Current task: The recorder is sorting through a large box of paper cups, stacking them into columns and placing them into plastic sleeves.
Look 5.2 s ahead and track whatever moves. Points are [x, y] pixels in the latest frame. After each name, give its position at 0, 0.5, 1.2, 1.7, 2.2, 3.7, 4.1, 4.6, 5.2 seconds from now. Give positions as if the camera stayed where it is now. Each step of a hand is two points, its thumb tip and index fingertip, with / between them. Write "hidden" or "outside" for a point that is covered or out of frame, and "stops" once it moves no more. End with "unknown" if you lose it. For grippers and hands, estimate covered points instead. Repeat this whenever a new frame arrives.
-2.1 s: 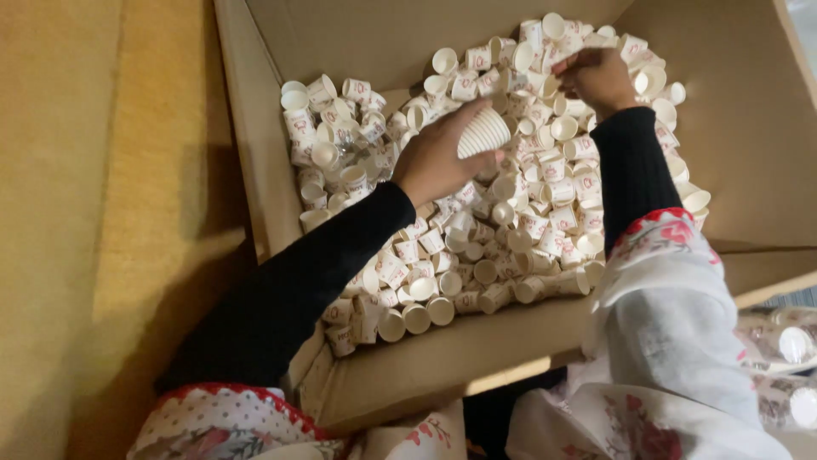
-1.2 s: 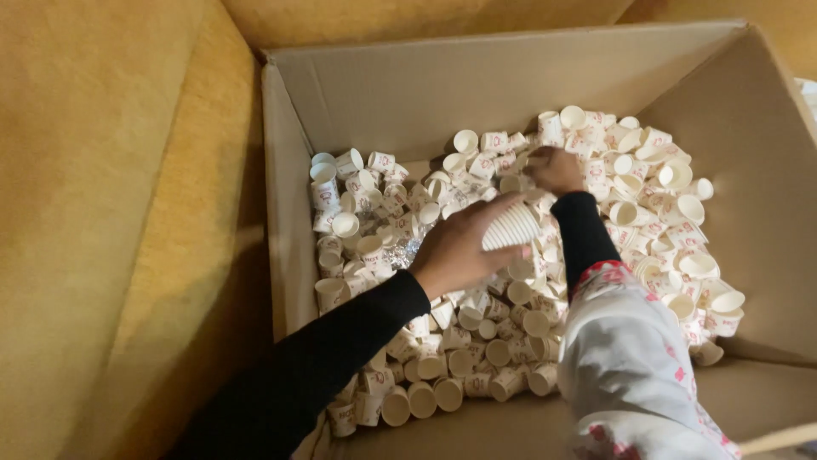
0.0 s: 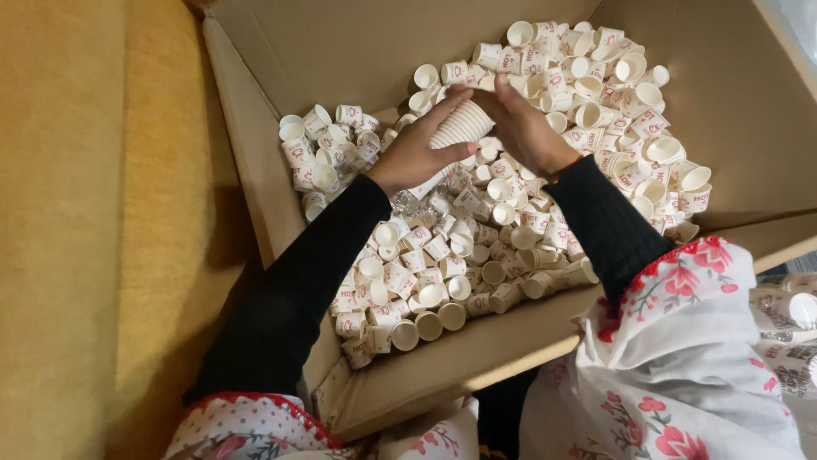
stack of white paper cups: [449, 138] [461, 137] [467, 128] [456, 119] [482, 138] [480, 139] [479, 127] [489, 133] [481, 147]
left hand: [477, 148]/[467, 90] [485, 151]/[475, 89] [487, 141]/[476, 83] [476, 131]/[464, 78] [508, 147]/[502, 91] [509, 149]/[505, 87] [500, 114]/[496, 72] [519, 132]/[516, 75] [510, 162]/[507, 96]
right hand: [503, 76]/[459, 86] [539, 77]/[541, 61] [500, 111]/[500, 81] [532, 143]/[519, 125] [551, 89]/[548, 83] [573, 68]/[560, 75] [512, 184]/[497, 178] [569, 69]/[552, 67] [517, 131]/[508, 128]

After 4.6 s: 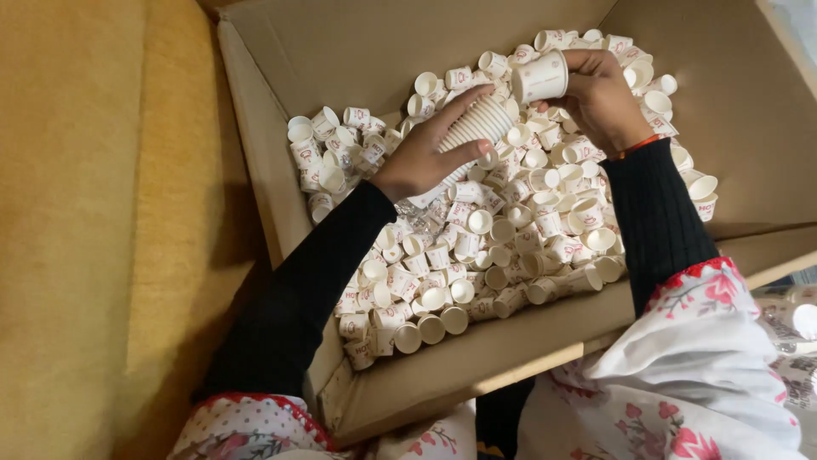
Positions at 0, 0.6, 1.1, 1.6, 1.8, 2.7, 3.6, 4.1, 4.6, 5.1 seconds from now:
stack of white paper cups: [460, 146] [454, 159] [459, 152] [474, 152] [476, 163] [452, 161] [526, 92] [499, 114] [483, 114] [506, 92]
clear plastic sleeve: hidden hidden hidden hidden hidden hidden [439, 133] [422, 137] [435, 125] [449, 136]
left hand: [488, 146]/[487, 86] [482, 176]/[481, 107] [484, 166]/[484, 97] [491, 179]/[493, 88] [487, 195]/[501, 111] [430, 117]/[468, 131] [400, 126]/[402, 127] [380, 128]/[385, 123] [389, 96]/[402, 91] [431, 154]/[430, 123]
right hand: [545, 80]/[527, 77] [500, 138]/[491, 135] [490, 227]/[477, 208] [530, 116]/[522, 112] [523, 141]/[510, 144] [443, 195]/[472, 107] [519, 111]/[556, 45] [504, 133]/[517, 56] [489, 135]/[490, 61] [504, 109]/[533, 39]

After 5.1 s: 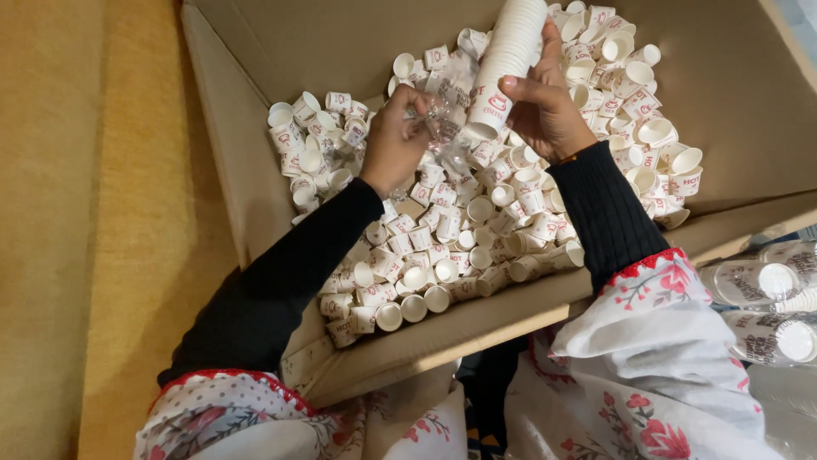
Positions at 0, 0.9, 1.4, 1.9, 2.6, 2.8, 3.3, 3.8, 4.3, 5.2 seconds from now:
stack of white paper cups: [506, 66] [515, 62] [492, 70] [449, 95] [426, 129] [437, 133] [457, 146] [436, 174] [432, 181] [450, 179]
clear plastic sleeve: [447, 115] [449, 184] [435, 171] [429, 138] [429, 143] [442, 142] [457, 148] [436, 174] [432, 181] [452, 189]
left hand: [429, 135]/[428, 102] [433, 161]/[431, 162] [441, 150]/[442, 120] [429, 126]/[426, 92] [439, 151]/[455, 110] [433, 138]/[444, 105] [443, 152]/[442, 143] [449, 132]/[445, 132] [416, 117]/[406, 112] [431, 125]/[442, 131]
right hand: [503, 85]/[533, 8] [502, 78]/[573, 8] [477, 97]/[552, 8] [447, 116]/[480, 74] [456, 142]/[433, 150] [464, 115]/[454, 110] [475, 114]/[469, 115] [455, 139]/[450, 136] [423, 162]/[422, 117] [466, 181]/[436, 126]

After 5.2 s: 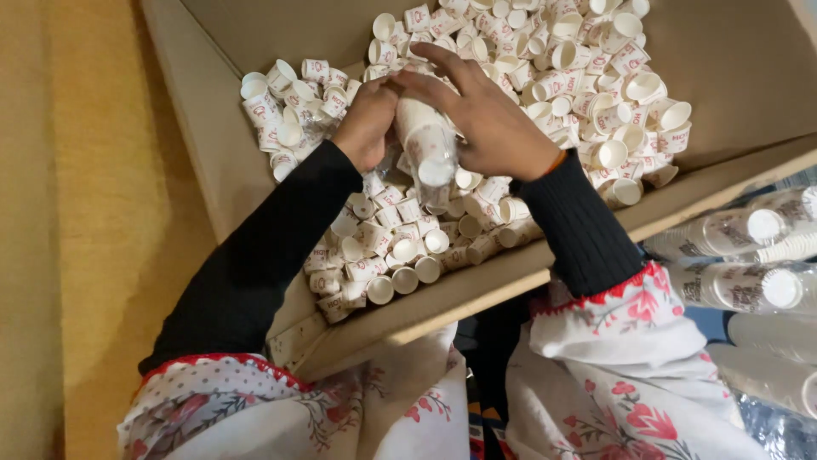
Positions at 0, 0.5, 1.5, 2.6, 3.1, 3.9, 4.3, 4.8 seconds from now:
stack of white paper cups: [426, 138] [711, 283] [753, 275] stops
clear plastic sleeve: [429, 148] [711, 283] [753, 275] stops
stack of white paper cups: hidden hidden hidden [421, 64] [458, 35] [444, 87] [458, 83] [452, 98]
left hand: [405, 80]/[418, 87] [534, 212]/[533, 203] [407, 100]/[404, 99] [410, 69]/[408, 73] [419, 95]/[404, 84] [379, 109]/[387, 101] [399, 135]/[401, 135] [451, 100]/[427, 43]
right hand: [442, 139]/[405, 78] [663, 277]/[708, 277] [454, 79]/[447, 66] [428, 80]/[421, 69] [470, 41]/outside [456, 78]/[446, 63] [473, 81]/[467, 69] [470, 99]/[464, 86]

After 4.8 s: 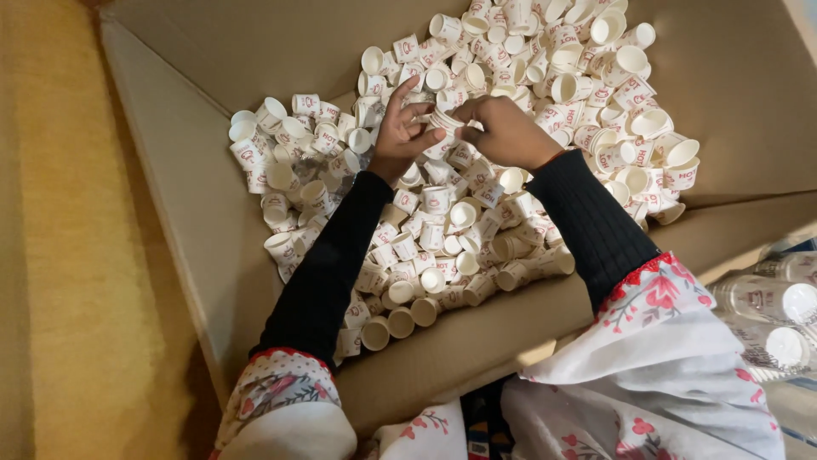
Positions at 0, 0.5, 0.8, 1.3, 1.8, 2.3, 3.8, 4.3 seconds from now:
stack of white paper cups: [442, 133] [452, 121] [456, 111] [449, 142] [454, 149] [469, 66] [476, 101] [479, 83]
left hand: [441, 135]/[416, 80] [390, 160]/[395, 152] [419, 150]/[410, 138] [460, 164]/[435, 77] [373, 115]/[351, 100] [457, 130]/[427, 88] [366, 84]/[366, 73] [348, 56]/[325, 27]
right hand: [458, 134]/[452, 122] [464, 126]/[466, 108] [466, 116]/[471, 102] [468, 150]/[460, 139] [458, 148]/[460, 137] [477, 75]/[484, 68] [476, 119]/[498, 115] [479, 95]/[496, 78]

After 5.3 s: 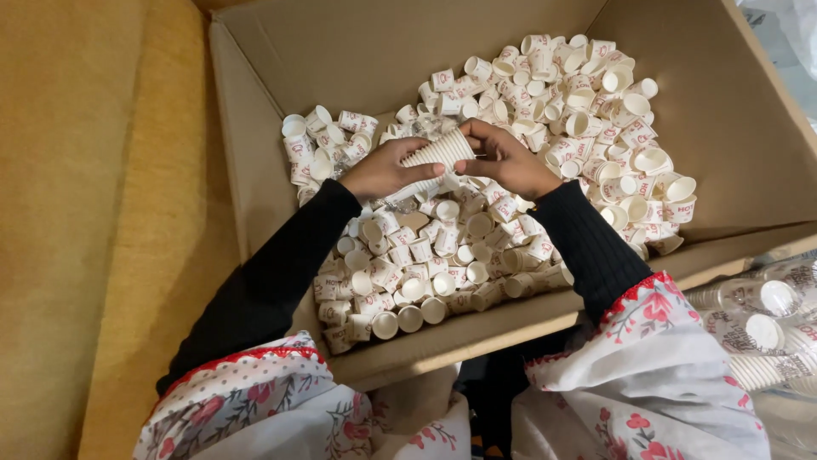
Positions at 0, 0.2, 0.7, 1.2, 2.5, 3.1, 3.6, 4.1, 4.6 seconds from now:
stack of white paper cups: [431, 158] [426, 166] [437, 166] [433, 154] [426, 119] [438, 150] [432, 142] [425, 126] [437, 110]
left hand: [443, 171]/[436, 156] [443, 169]/[439, 153] [457, 187]/[447, 149] [454, 168]/[447, 122] [444, 132]/[431, 93] [458, 144]/[452, 114] [452, 127]/[449, 88] [443, 107]/[428, 61] [455, 96]/[430, 55]
right hand: [456, 168]/[453, 150] [471, 163]/[458, 151] [470, 159]/[459, 145] [510, 104]/[506, 105] [498, 71]/[498, 67] [478, 138]/[469, 129] [470, 138]/[456, 111] [454, 173]/[440, 165] [421, 207]/[414, 194]

